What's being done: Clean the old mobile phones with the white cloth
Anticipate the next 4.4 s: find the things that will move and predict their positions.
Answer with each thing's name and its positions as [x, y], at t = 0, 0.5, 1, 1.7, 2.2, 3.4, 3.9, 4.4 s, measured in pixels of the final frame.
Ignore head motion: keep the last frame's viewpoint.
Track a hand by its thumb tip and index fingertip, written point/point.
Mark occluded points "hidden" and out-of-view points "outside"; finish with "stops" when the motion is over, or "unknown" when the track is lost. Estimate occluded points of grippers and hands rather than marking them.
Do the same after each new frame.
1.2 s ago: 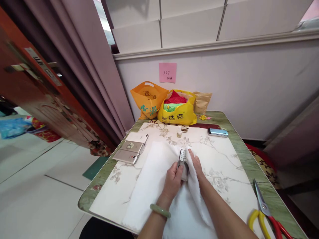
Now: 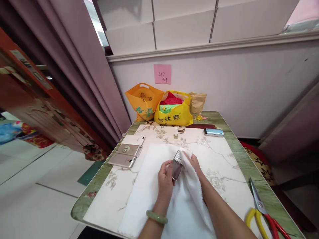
small white keypad phone: [177, 166] [168, 159] [169, 164] [168, 159] [173, 166] [178, 164] [178, 165] [178, 160]
left hand: [172, 165]/[174, 164] [165, 162]/[168, 161] [169, 164]/[174, 167] [172, 165]/[172, 168] [174, 168]/[175, 167] [181, 172]/[179, 171] [180, 172]/[178, 172] [177, 170]/[176, 164]
right hand: [183, 152]/[182, 156] [179, 156]/[177, 158] [180, 156]/[177, 162] [176, 159]/[176, 164] [178, 157]/[178, 162] [186, 151]/[183, 154] unknown

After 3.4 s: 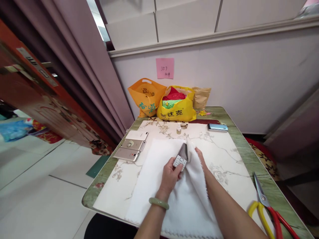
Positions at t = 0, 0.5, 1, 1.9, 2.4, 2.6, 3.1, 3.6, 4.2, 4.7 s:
small white keypad phone: [181, 158] [180, 159] [181, 154] [173, 162] [169, 167] [174, 160] [176, 159] [177, 157] [172, 157] [174, 163]
left hand: [183, 165]/[182, 165] [182, 165]/[181, 165] [180, 164]/[179, 158] [169, 162]/[170, 158] [170, 165]/[174, 161] [171, 165]/[174, 159] [171, 165]/[173, 159] [173, 164]/[174, 159] [172, 161]/[173, 155] [172, 163]/[177, 156]

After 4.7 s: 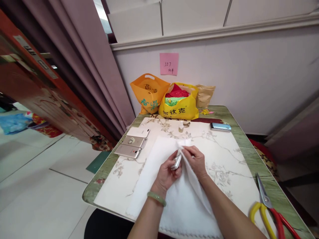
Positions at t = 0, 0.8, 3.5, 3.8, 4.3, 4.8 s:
small white keypad phone: [177, 161] [178, 163] [170, 171] [170, 166] [174, 162] [173, 163]
white cloth: [176, 188] [178, 188] [179, 195] [178, 195] [179, 195] [178, 191]
left hand: [175, 161]/[179, 154] [177, 159]/[183, 154] [172, 156]/[175, 157] [171, 155]/[174, 158] [173, 155]/[177, 153] [167, 154]/[176, 151]
right hand: [183, 151]/[181, 148] [186, 147]/[184, 148] [175, 183]/[177, 180] [177, 176]/[181, 175] [185, 174]/[185, 177] [196, 151]/[197, 154]

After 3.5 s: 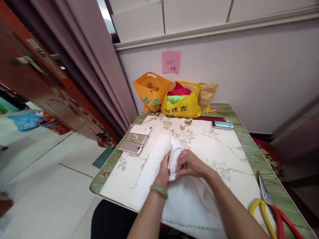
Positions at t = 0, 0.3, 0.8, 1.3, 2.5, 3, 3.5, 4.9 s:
small white keypad phone: [170, 166] [170, 162] [174, 158] [174, 158] [174, 159] [173, 160] [173, 162] [174, 163]
white cloth: [178, 188] [178, 188] [179, 188] [178, 184] [178, 182] [174, 180] [176, 182] [179, 184]
left hand: [172, 152]/[176, 154] [172, 151]/[174, 154] [173, 151]/[178, 150] [168, 150]/[176, 147] [170, 149]/[176, 146] [164, 149]/[175, 147] [163, 147]/[177, 147] [165, 148]/[177, 148]
right hand: [174, 177]/[177, 174] [176, 171]/[181, 170] [184, 170]/[184, 171] [196, 147]/[197, 150] [185, 136]/[185, 138] [175, 165]/[172, 151] [174, 166]/[175, 147] [175, 151]/[176, 151]

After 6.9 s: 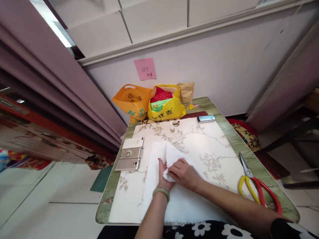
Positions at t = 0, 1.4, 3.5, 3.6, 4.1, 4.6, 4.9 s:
left hand: [162, 158]/[172, 157] [170, 159]/[175, 154] unknown
right hand: [170, 169]/[170, 171] [174, 149]/[174, 151] [171, 179]/[171, 182] [171, 179]/[171, 181] [182, 148]/[180, 148] [178, 152]/[176, 152] [178, 153]/[176, 151]

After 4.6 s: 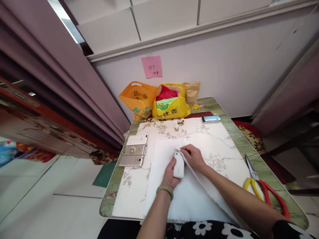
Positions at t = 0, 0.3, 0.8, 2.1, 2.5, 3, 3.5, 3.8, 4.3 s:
right hand: [182, 150]/[181, 150] [183, 151]/[181, 149] [180, 167]/[177, 165] [175, 153]/[175, 154] [177, 170]/[177, 173] [180, 147]/[179, 149] [186, 150]/[186, 152] [181, 161]/[180, 161] [178, 174]/[174, 176]

